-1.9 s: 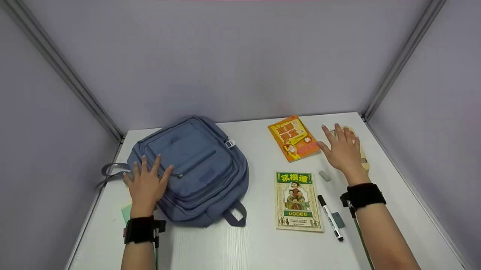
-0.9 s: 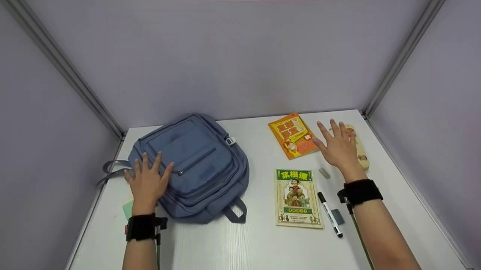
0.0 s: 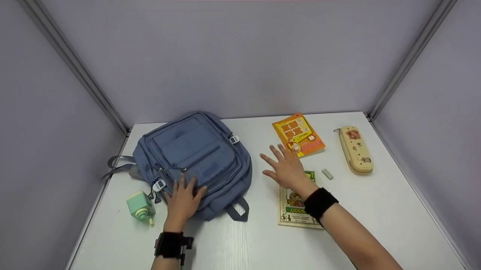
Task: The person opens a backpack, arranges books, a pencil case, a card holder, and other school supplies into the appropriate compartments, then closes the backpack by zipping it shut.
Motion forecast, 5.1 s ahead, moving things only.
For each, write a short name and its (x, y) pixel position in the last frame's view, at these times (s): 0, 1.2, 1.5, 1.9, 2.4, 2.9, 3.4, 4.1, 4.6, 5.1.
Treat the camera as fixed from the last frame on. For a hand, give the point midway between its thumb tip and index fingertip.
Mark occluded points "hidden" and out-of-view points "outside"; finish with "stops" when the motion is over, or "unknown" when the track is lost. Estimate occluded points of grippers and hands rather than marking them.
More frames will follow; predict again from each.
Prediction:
blue backpack: (193, 164) (207, 165) (216, 166) (226, 166) (234, 166) stops

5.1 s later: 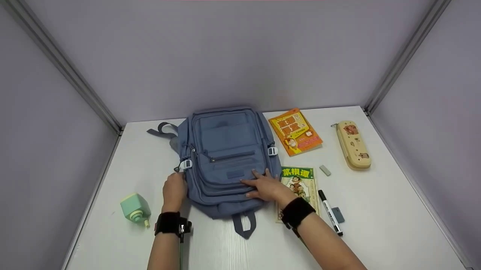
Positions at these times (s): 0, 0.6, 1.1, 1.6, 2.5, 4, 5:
left hand: (182, 178) (183, 190) (183, 200) (187, 207) (209, 215) (210, 200) (214, 196)

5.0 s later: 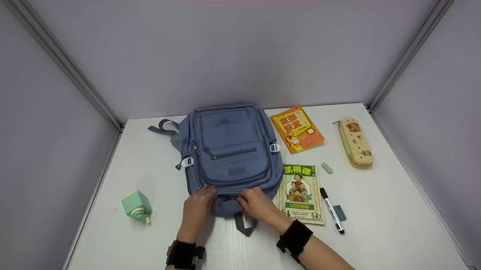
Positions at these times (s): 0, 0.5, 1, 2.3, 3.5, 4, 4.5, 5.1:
left hand: (215, 193) (214, 194) (229, 192) (241, 196) (240, 202) (238, 204) (240, 200) (238, 196)
right hand: (236, 201) (257, 196) (263, 193) (288, 182) (285, 155) (282, 154) (273, 158) (245, 200)

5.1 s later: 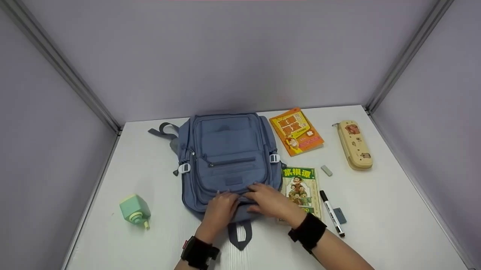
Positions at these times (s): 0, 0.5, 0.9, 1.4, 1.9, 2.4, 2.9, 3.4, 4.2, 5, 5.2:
green and cream illustrated book: (300, 195) (300, 195) (300, 195) (300, 195) (300, 195) (298, 196) (291, 191) (291, 191) (292, 192) (294, 191) (296, 189)
left hand: (237, 200) (233, 196) (214, 188) (206, 165) (199, 142) (194, 135) (193, 134) (195, 135) stops
right hand: (244, 203) (248, 190) (246, 181) (242, 154) (255, 149) (280, 205) (278, 210) (303, 203) (304, 212) (312, 198) (313, 193)

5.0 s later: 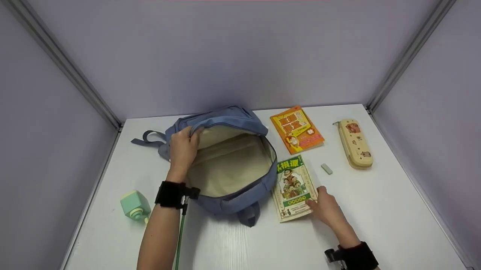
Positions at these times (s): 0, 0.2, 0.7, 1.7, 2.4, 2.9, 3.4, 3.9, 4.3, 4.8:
green and cream illustrated book: (294, 188) (295, 186) (298, 187) (305, 168) (257, 165) (242, 160) (240, 158) (232, 154) (229, 149) (230, 148)
left hand: (197, 134) (197, 133) (197, 133) (199, 132) (201, 133) (202, 132) (201, 132) (200, 124) stops
right hand: (311, 196) (312, 191) (319, 188) (335, 176) (285, 167) (268, 160) (263, 159) (254, 160) stops

